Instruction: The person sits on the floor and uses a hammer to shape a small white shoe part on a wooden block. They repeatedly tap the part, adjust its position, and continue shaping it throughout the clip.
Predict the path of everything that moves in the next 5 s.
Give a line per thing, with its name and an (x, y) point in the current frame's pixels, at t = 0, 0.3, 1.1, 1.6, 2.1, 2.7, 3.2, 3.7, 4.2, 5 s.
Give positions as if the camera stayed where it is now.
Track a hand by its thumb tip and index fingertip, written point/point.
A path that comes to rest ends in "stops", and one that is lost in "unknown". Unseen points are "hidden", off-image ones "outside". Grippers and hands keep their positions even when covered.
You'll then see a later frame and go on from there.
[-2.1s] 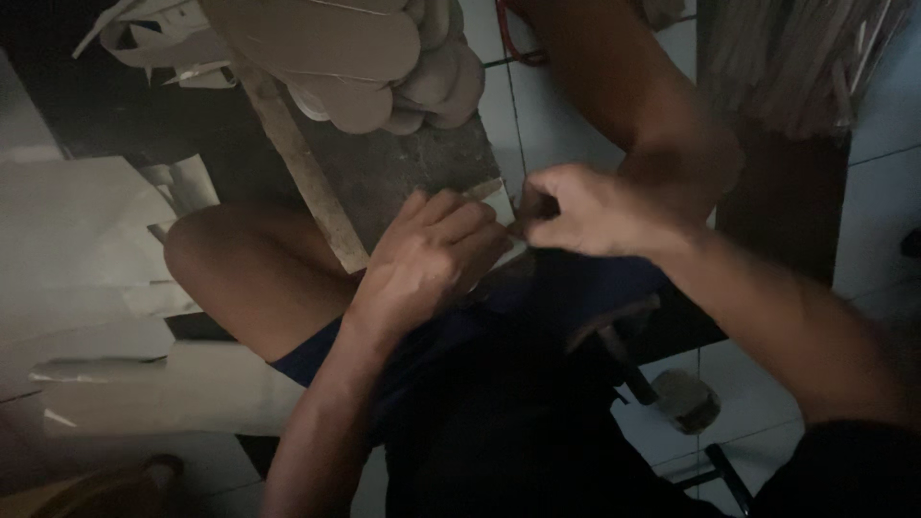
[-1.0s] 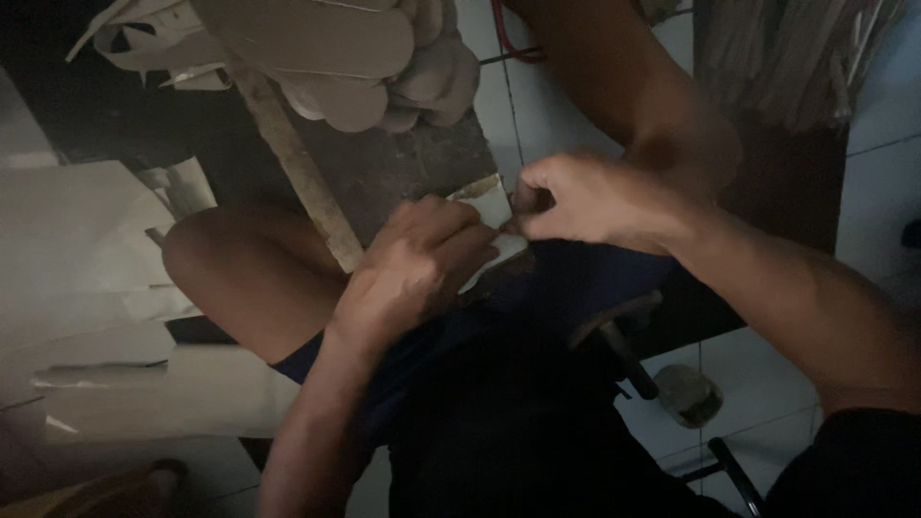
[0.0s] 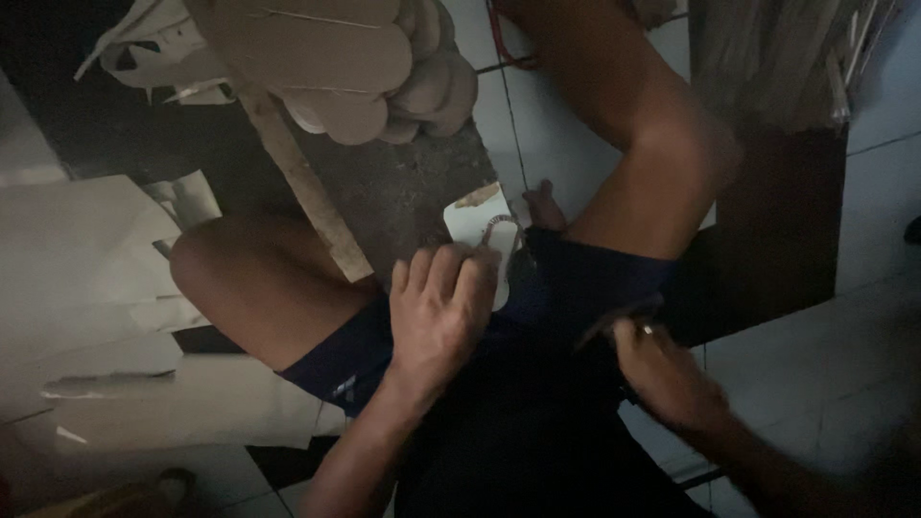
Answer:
white insole with brown edging: (498, 263) (501, 257) (501, 262) (507, 261) (508, 255) (517, 255) (524, 253) (526, 249) (532, 236) (524, 246)
cobbler's hammer: (627, 340) (637, 322) (555, 257) (561, 251) (572, 247) (630, 348) hidden hidden hidden (626, 347)
left hand: (482, 266)/(482, 258) (479, 271)/(478, 259) (481, 268)/(477, 262) (483, 265)/(485, 240) (483, 262)/(477, 266) (498, 270)/(507, 233) (513, 258)/(521, 230) (504, 263)/(524, 240) (518, 250)/(532, 231) (503, 244)/(499, 224)
right hand: (615, 352)/(627, 352) (619, 341)/(639, 318) (540, 268)/(551, 217) (542, 263)/(553, 215) (553, 262)/(572, 216) (627, 376)/(590, 336) (523, 205)/(519, 208) (527, 194)/(524, 206) (536, 179)/(527, 192) (513, 229)/(529, 235)

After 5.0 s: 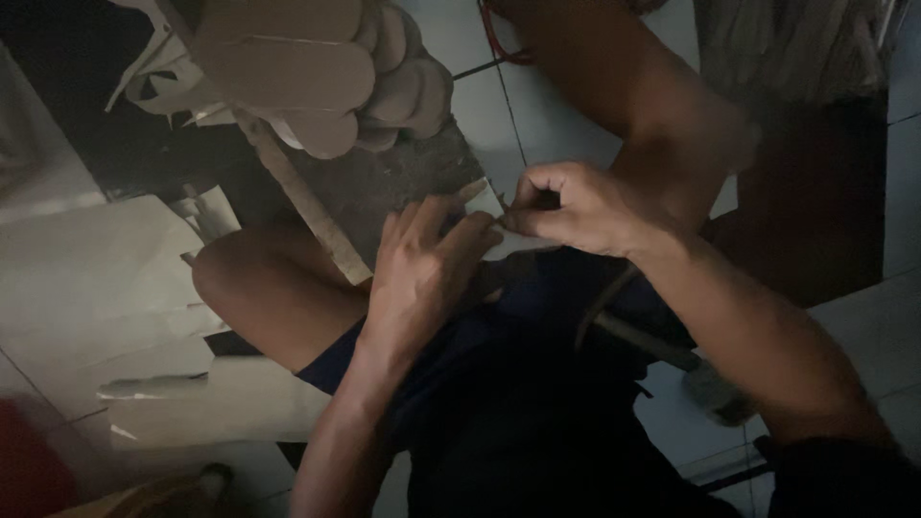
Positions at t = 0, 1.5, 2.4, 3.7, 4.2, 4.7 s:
white insole with brown edging: (515, 240) (519, 242) (523, 246) (518, 256) stops
right hand: (505, 223)/(523, 227) (509, 221)/(522, 223) (511, 218)/(518, 220) (507, 225)/(511, 220) (518, 230)/(523, 219) (523, 230)/(529, 219)

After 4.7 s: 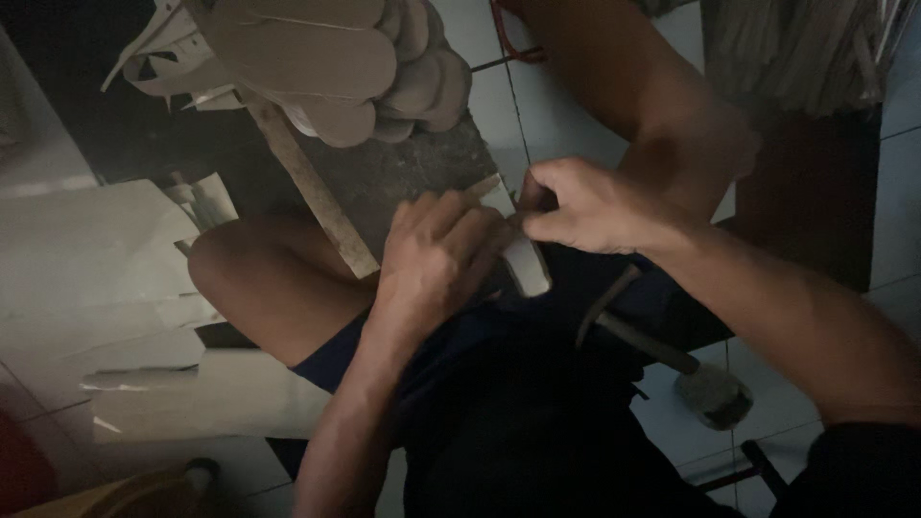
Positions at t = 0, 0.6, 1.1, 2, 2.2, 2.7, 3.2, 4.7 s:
white insole with brown edging: (521, 258) (517, 263) (514, 264) (508, 257) (508, 260) (505, 260) (499, 258) (500, 245)
right hand: (532, 229)/(537, 219) (534, 227)/(537, 217) (531, 226)/(533, 216) (513, 209)/(524, 213) (517, 218)/(527, 216) (514, 217)/(522, 215) (516, 210)/(524, 211) (529, 222)/(525, 215)

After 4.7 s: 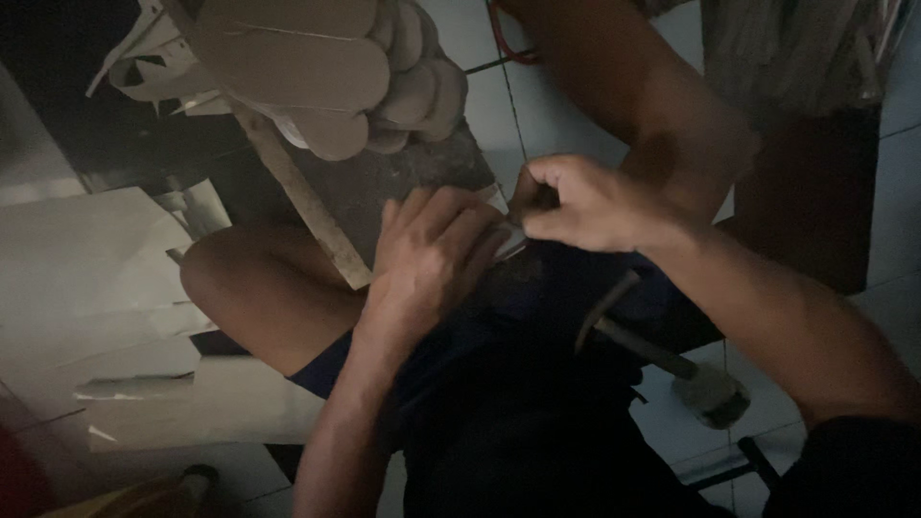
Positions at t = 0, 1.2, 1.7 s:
left hand: (495, 235)/(489, 218) (473, 254)/(493, 236) (471, 253)/(491, 237)

